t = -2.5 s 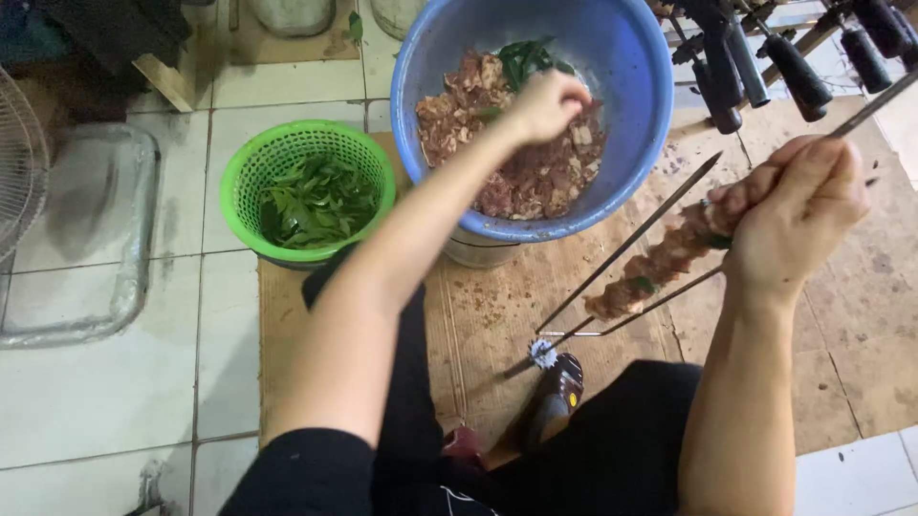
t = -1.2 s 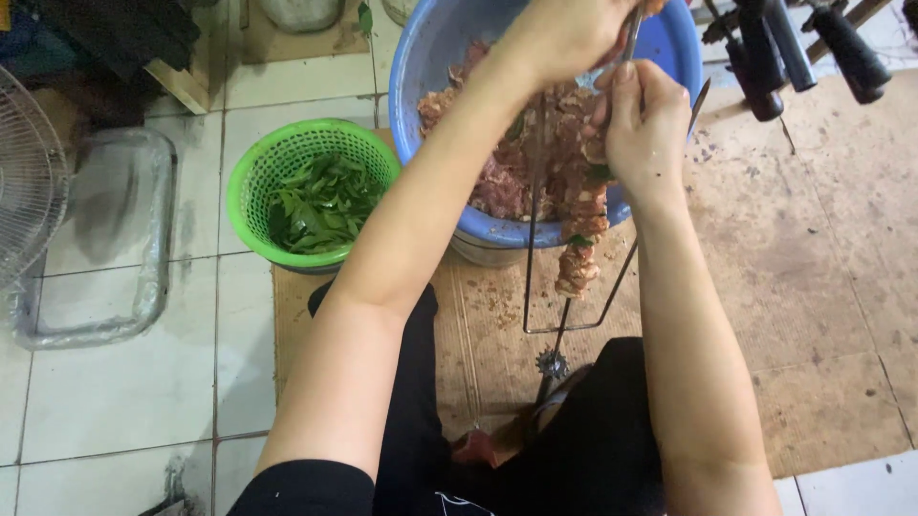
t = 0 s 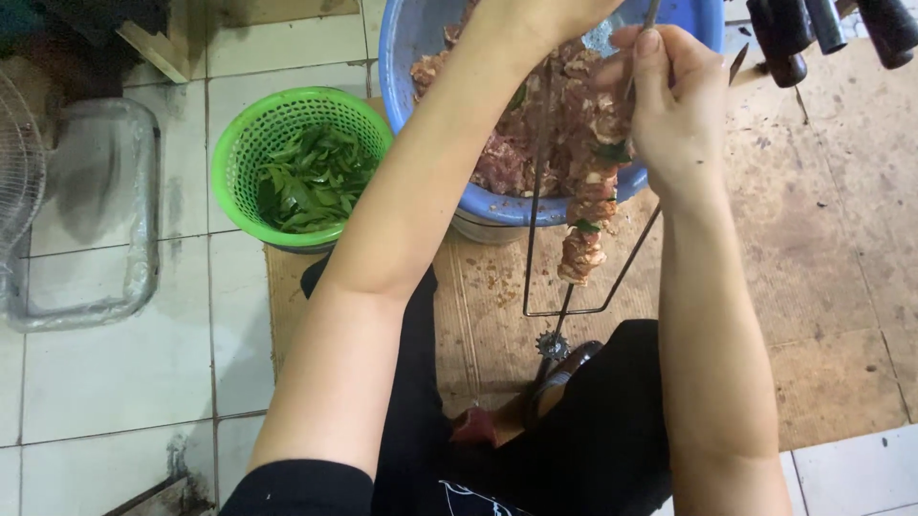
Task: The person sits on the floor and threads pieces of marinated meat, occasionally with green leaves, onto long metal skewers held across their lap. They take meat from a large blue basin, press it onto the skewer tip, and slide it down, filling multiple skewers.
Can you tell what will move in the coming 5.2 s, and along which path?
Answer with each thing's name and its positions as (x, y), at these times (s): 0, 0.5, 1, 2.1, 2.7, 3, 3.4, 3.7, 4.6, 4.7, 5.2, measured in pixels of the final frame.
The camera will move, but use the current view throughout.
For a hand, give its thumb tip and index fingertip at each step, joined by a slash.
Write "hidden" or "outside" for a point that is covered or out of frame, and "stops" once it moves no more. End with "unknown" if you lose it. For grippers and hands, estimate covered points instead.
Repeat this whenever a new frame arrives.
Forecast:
three-pronged metal skewer: (600, 175) (599, 183) (637, 188) (650, 174) (632, 169) (634, 167) (630, 164) (632, 167) (639, 178) (638, 177) (643, 167)
marinated meat piece: hidden hidden (668, 109) (683, 105) (655, 104) (658, 101) (655, 95) (660, 98) (668, 111) (666, 111) (675, 98)
long fatty meat strip: hidden hidden hidden (516, 40) (520, 82) (510, 84) (541, 78) (582, 81) (583, 109) (581, 110) (605, 66)
right hand: (650, 31)/(625, 39) (724, 32)/(673, 22) (700, 44)/(687, 43) (579, 198)/(574, 201) (553, 197)/(555, 206) (553, 197)/(558, 208) (552, 194)/(556, 203) (553, 191)/(559, 202) (562, 188)/(569, 210) (560, 188)/(567, 209) (565, 182)/(570, 204)

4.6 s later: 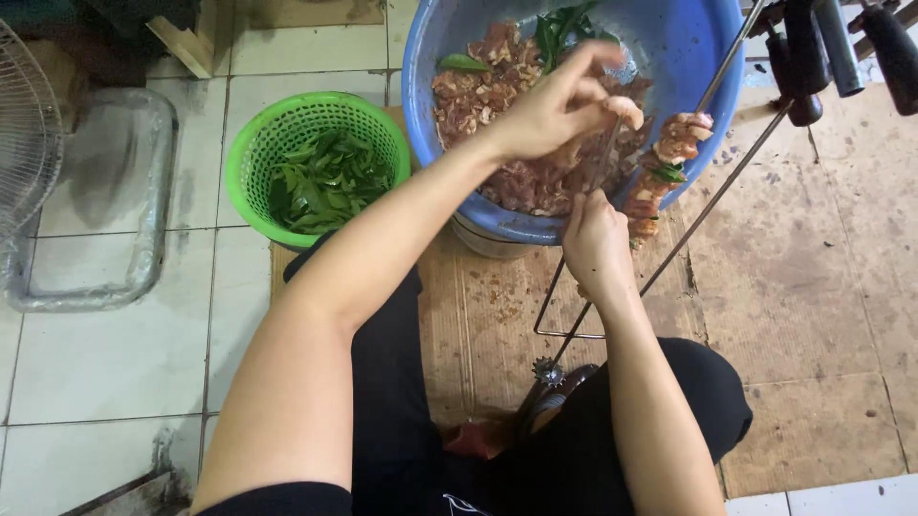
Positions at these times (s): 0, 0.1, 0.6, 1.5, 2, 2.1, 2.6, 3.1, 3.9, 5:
marinated meat piece: (687, 126) (685, 127) (695, 114) (700, 112) (700, 110) (697, 112) (700, 112) (696, 112) (697, 110) (698, 119)
long fatty meat strip: (605, 118) (602, 120) (630, 78) (633, 82) (618, 105) (616, 106) (634, 90) (625, 115) (624, 109) (608, 164)
left hand: (613, 112)/(629, 86) (599, 127)/(608, 121) (633, 54)/(666, 42) (644, 38)/(661, 38) (595, 90)/(597, 97) (596, 84)/(603, 90) (637, 52)/(665, 46) (620, 89)/(645, 69) (627, 39)/(649, 38) (513, 16)/(509, 11)

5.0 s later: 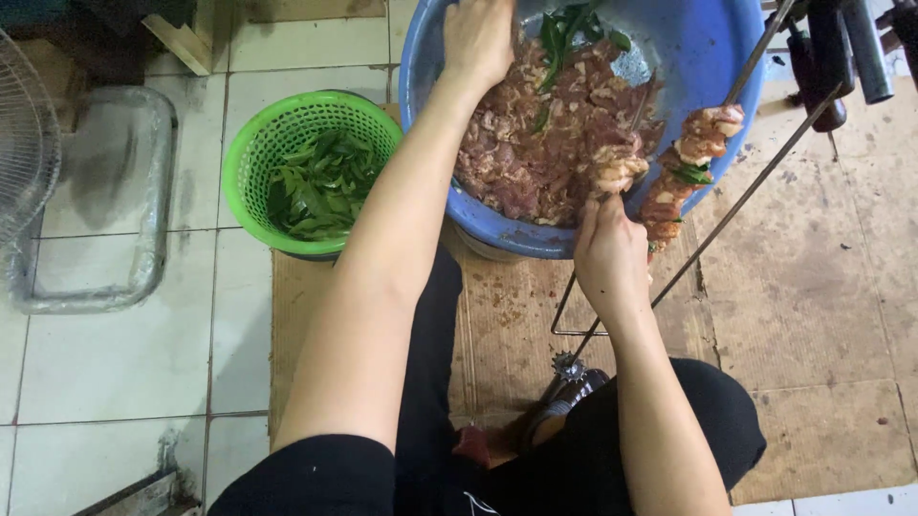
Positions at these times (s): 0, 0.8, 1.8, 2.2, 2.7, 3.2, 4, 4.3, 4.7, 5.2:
green leaf: hidden (636, 58) (634, 115) (633, 134) (633, 136) (637, 131) (636, 130) (637, 131) hidden hidden
marinated meat piece: hidden hidden hidden hidden (625, 61) (667, 50) (683, 64) (661, 104) (633, 153) (638, 138)
left hand: (519, 11)/(515, 5) (637, 58)/(661, 40) (624, 100)/(667, 102) (496, 124)/(502, 119) (624, 38)/(644, 41) (653, 20)/(676, 27) (677, 44)/(695, 44) unknown

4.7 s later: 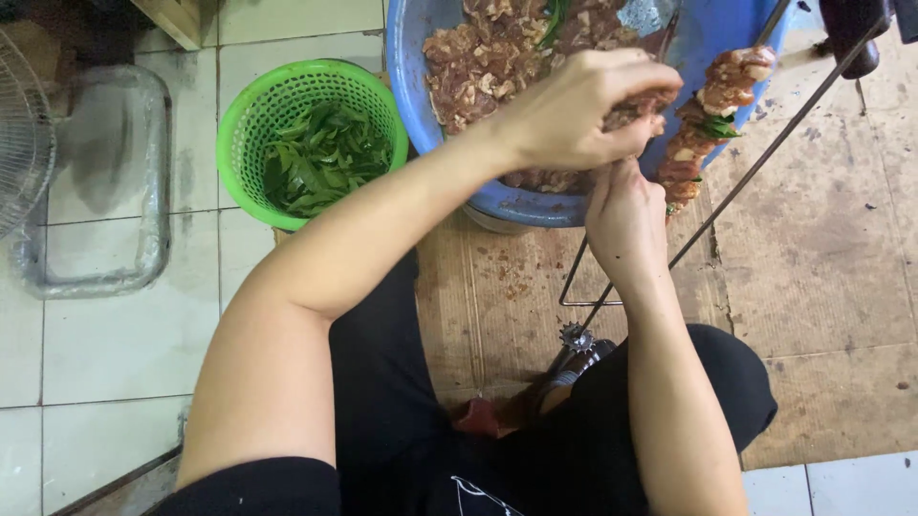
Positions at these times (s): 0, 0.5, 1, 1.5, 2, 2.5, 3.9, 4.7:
marinated meat piece: (638, 107) (645, 93) (640, 95) (639, 92) (653, 96) (652, 92) (650, 101) (648, 99)
green leaf: hidden outside outside outside outside outside (656, 80) (660, 75)
left hand: (663, 86)/(677, 67) (547, 20)/(537, 10) outside outside outside (649, 2)/outside (504, 82)/(503, 77) (677, 19)/(708, 4)
right hand: (602, 163)/(606, 174) (605, 163)/(608, 187) (599, 165)/(606, 182) (597, 171)/(608, 188) stops

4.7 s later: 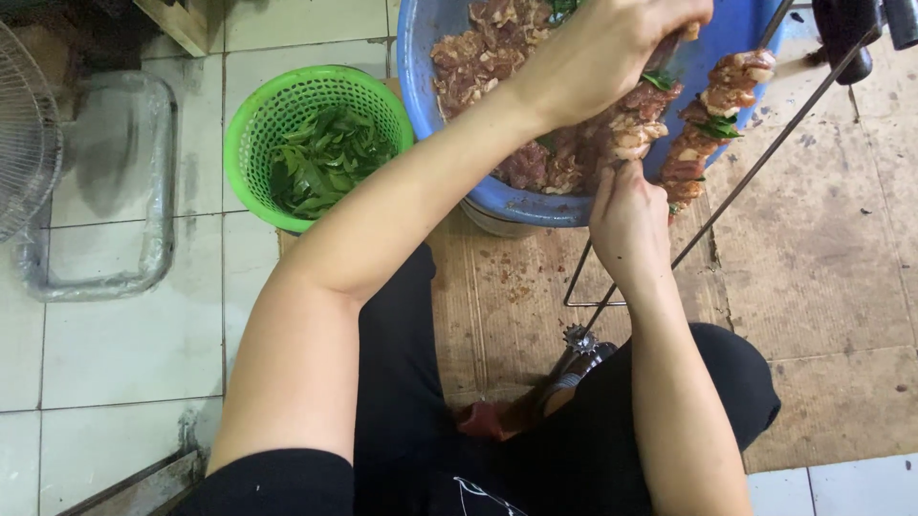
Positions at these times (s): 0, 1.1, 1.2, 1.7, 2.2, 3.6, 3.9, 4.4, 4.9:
marinated meat piece: (645, 103) (636, 126) (635, 123) (634, 125) (636, 121) hidden hidden hidden hidden
green leaf: (657, 80) (645, 109) (642, 105) (640, 105) (641, 102) hidden hidden hidden hidden
marinated meat piece: (688, 29) (655, 101) (654, 99) (653, 101) (656, 98) hidden hidden hidden hidden
marinated meat piece: hidden (549, 104) (546, 76) (634, 9) (692, 7) (650, 88) stops
marinated meat piece: hidden hidden hidden hidden hidden hidden hidden (534, 29) outside
left hand: (673, 27)/(702, 14) (550, 109)/(543, 106) (556, 79)/(556, 76) (638, 12)/outside (690, 6)/outside (473, 23)/(478, 23) (472, 53)/(465, 44) (527, 18)/(544, 8) outside

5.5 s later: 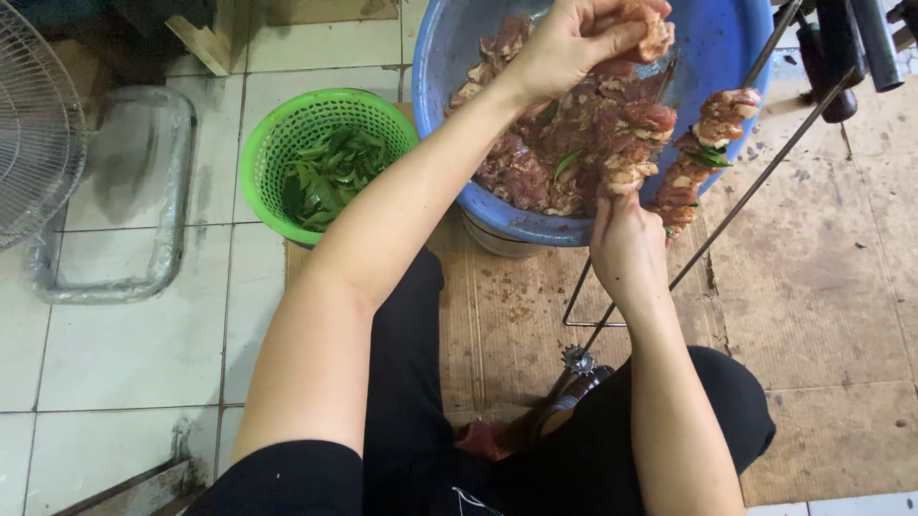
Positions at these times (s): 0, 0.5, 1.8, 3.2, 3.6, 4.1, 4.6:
marinated meat piece: (650, 119) (648, 118) (651, 117) (644, 137) stops
marinated meat piece: (650, 36) (681, 45) (677, 71) (653, 112) stops
green leaf: hidden hidden hidden (663, 77) (661, 93) (648, 95) (651, 92)
marinated meat piece: hidden hidden hidden hidden hidden (537, 64) (681, 50)
left hand: (643, 29)/(664, 7) (688, 27)/(703, 12) (656, 108)/(686, 57) (677, 52)/(695, 42) (633, 92)/(651, 85) (527, 66)/(533, 63) (668, 26)/(689, 30)

